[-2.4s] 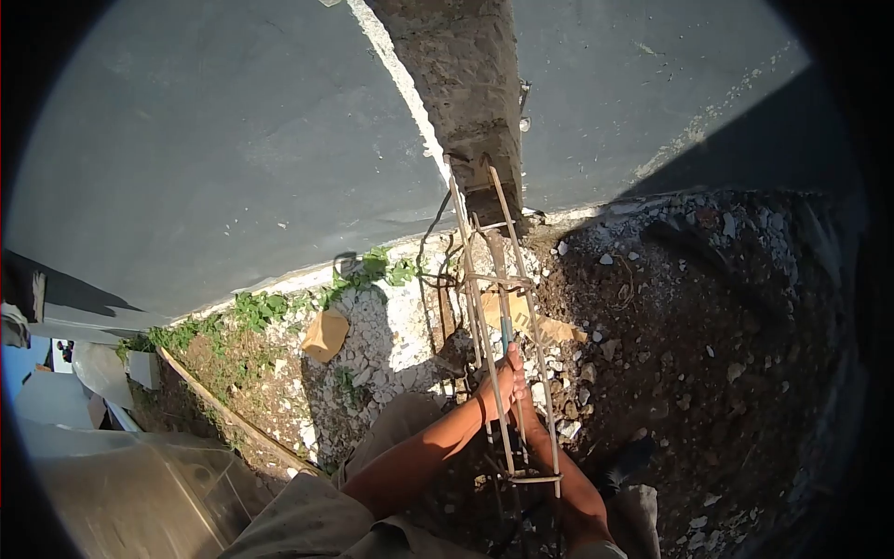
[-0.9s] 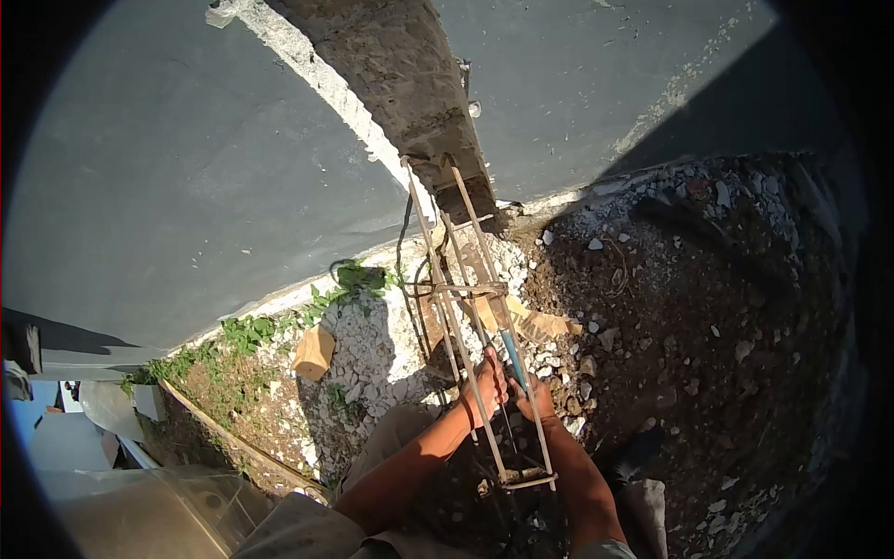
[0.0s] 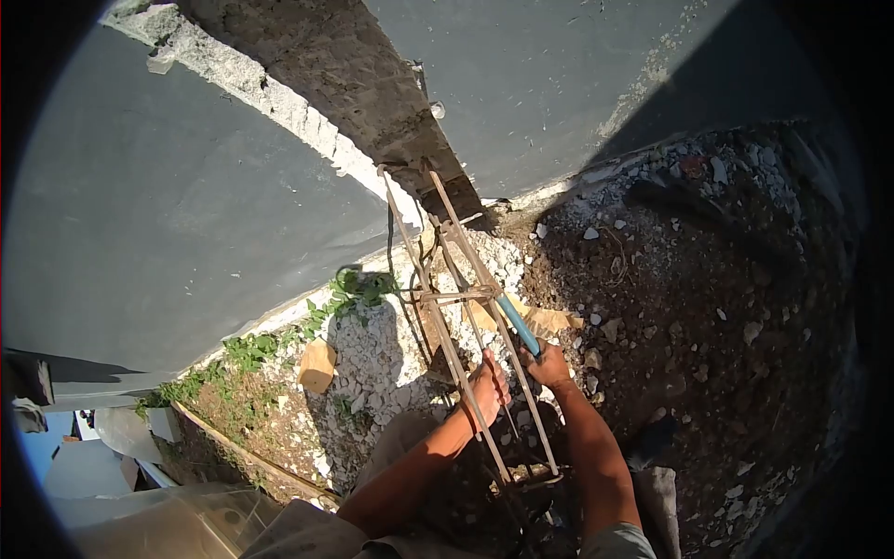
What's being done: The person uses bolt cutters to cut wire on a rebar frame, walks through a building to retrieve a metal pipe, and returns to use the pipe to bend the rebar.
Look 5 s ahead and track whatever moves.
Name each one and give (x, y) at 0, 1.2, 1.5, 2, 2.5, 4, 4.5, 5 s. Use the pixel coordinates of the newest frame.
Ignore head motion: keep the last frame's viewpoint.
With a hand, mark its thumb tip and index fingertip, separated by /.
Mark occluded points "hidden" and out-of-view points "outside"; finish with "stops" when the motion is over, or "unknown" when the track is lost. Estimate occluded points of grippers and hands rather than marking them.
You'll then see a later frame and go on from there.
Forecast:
blue-handled metal rebar tool: (520, 326) (493, 352) (477, 345) (479, 346) (480, 338) hidden (794, 420) hidden
left hand: (485, 352)/(493, 376) (488, 358)/(491, 379) (489, 358)/(494, 372) (489, 360)/(493, 378) (490, 356)/(496, 373) (426, 485)/(391, 455) outside/(450, 534) outside
right hand: (523, 352)/(529, 349) (486, 317)/(503, 290) (456, 271)/(457, 262) (452, 266)/(452, 258) (476, 346)/(478, 344) outside (742, 442)/(743, 446) unknown

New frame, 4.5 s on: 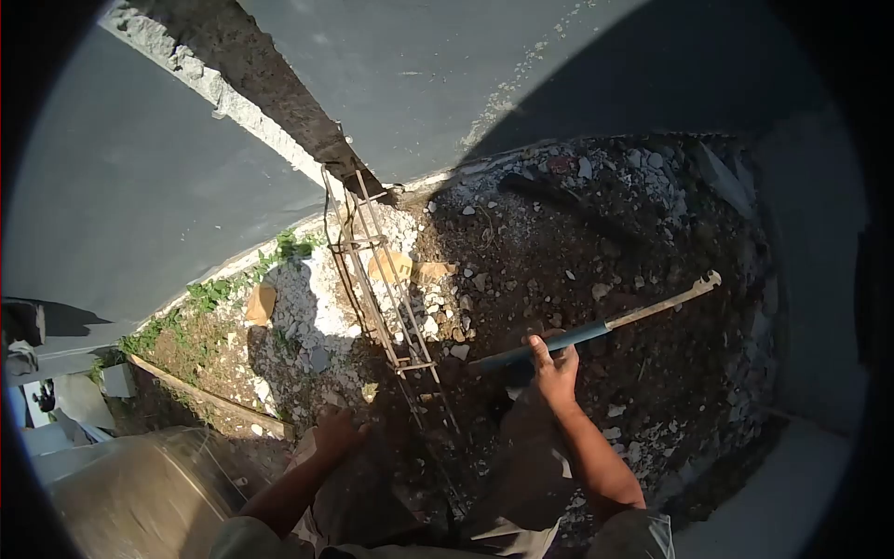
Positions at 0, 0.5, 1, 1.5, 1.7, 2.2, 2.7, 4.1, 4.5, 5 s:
blue-handled metal rebar tool: (587, 333) (649, 419) hidden hidden hidden hidden hidden hidden hidden hidden
left hand: (367, 429)/(351, 410) (364, 538)/(359, 528) outside outside outside (164, 501)/(173, 500) (74, 453)/(83, 451) unknown
right hand: (535, 339)/(540, 344) (665, 367)/(663, 377) (631, 354)/(634, 348) (197, 384)/(211, 354) (180, 411)/(194, 394) (196, 330)/(198, 321) unknown

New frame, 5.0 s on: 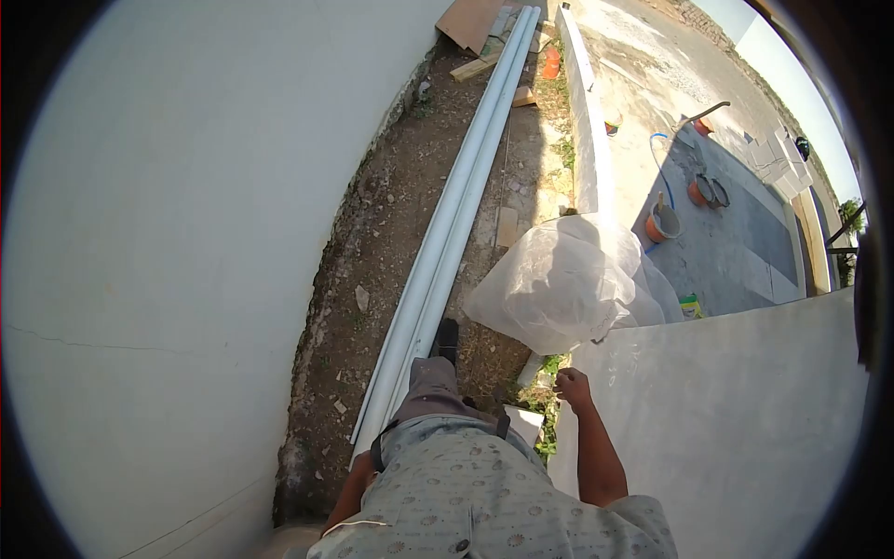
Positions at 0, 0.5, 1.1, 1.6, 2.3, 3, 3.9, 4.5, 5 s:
left hand: (378, 454)/(378, 455) (374, 217)/(373, 226) (480, 139)/(476, 143) (562, 85)/(558, 89) (612, 126)/(606, 127) (691, 186)/(688, 187) (775, 288)/(772, 289) (798, 371)/(797, 369) (798, 448)/(796, 448)
right hand: (558, 375)/(556, 373) (559, 305)/(556, 306) (610, 200)/(608, 204) (612, 209)/(610, 210) (661, 229)/(659, 232) (735, 278)/(732, 280) (757, 341)/(755, 341) (784, 414)/(782, 413) (771, 451)/(771, 450)

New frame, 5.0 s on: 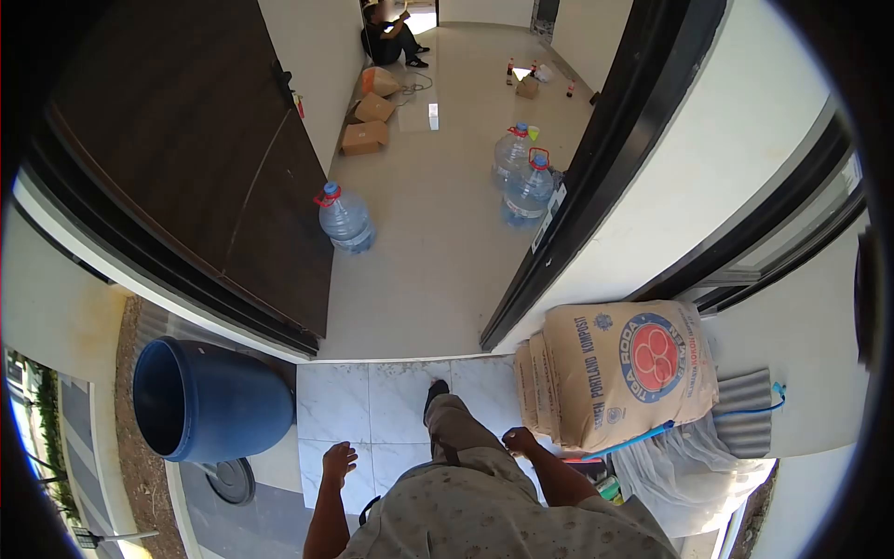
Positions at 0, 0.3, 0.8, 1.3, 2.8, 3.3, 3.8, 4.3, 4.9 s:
silver metal pipe with rusty hooked end: hidden hidden hidden (642, 222) (642, 222) (642, 222) (642, 222) (642, 222) (645, 200)
left hand: (347, 445)/(350, 444) (350, 416)/(351, 420) (349, 220)/(349, 229) (420, 118)/(418, 126) (541, 71)/(540, 75) (605, 99)/(601, 103) (612, 115)/(612, 116) (616, 120)/(616, 121) (617, 121)/(616, 122)
right hand: (503, 442)/(505, 444) (456, 310)/(456, 313) (489, 210)/(489, 214) (506, 185)/(504, 187) (578, 105)/(576, 108) (619, 128)/(616, 130) (633, 181)/(633, 192) (621, 186)/(616, 192) (625, 183)/(623, 184)

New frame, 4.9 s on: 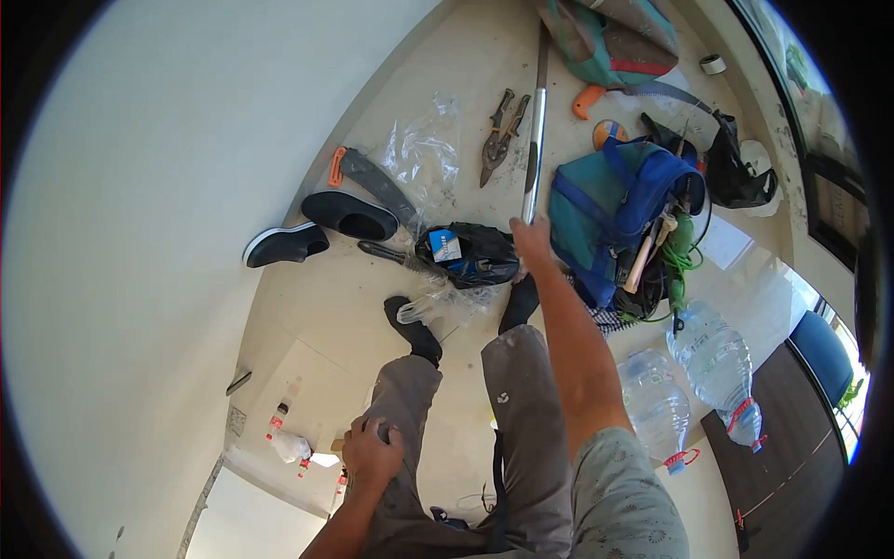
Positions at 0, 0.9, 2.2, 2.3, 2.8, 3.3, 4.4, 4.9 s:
silver metal pipe with rusty hooked end: (538, 129) outside (702, 549) (718, 534) (804, 496) hidden hidden hidden
left hand: (393, 433)/(381, 422) (338, 468)/(339, 454) (760, 508)/(752, 510) (771, 489)/(764, 493) unknown
right hand: (514, 220)/(520, 223) outside outside (669, 551)/(664, 549) (778, 503)/(778, 499) unknown

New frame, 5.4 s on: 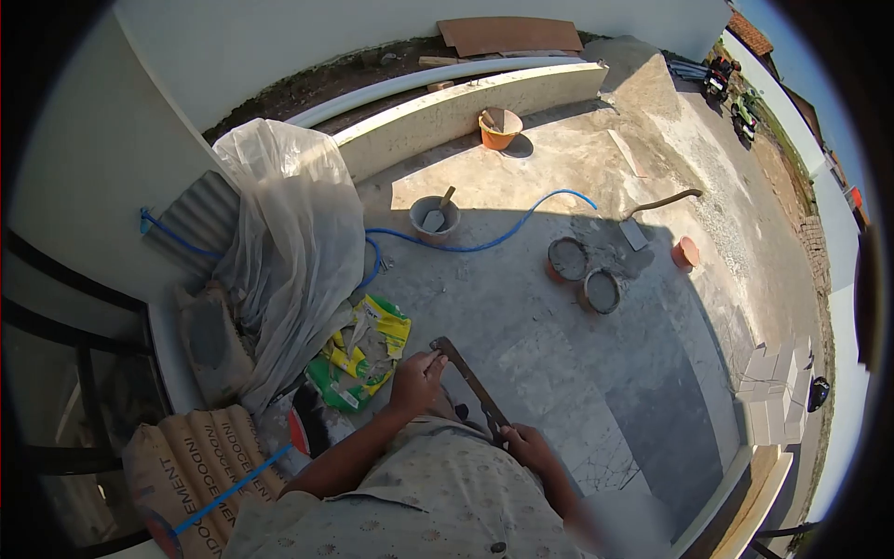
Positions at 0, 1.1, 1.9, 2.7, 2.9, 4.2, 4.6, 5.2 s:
silver metal pipe with rusty hooked end: (483, 398) (518, 95) (411, 26) (314, 30) (301, 29) (148, 131) (130, 168) hidden
left hand: (445, 360)/(440, 355) (484, 86)/(480, 91) (382, 31)/(378, 33) (296, 37)/(292, 42) (284, 35)/(281, 41) (141, 138)/(138, 150) (114, 183)/(116, 190) (55, 244)/(56, 249)
right hand: (506, 429)/(505, 441) (536, 103)/(543, 113) (425, 27)/(431, 31) (327, 28)/(334, 28) (313, 27)/(320, 25) (155, 121)/(161, 120) (132, 163)/(137, 158) (118, 217)/(121, 212)

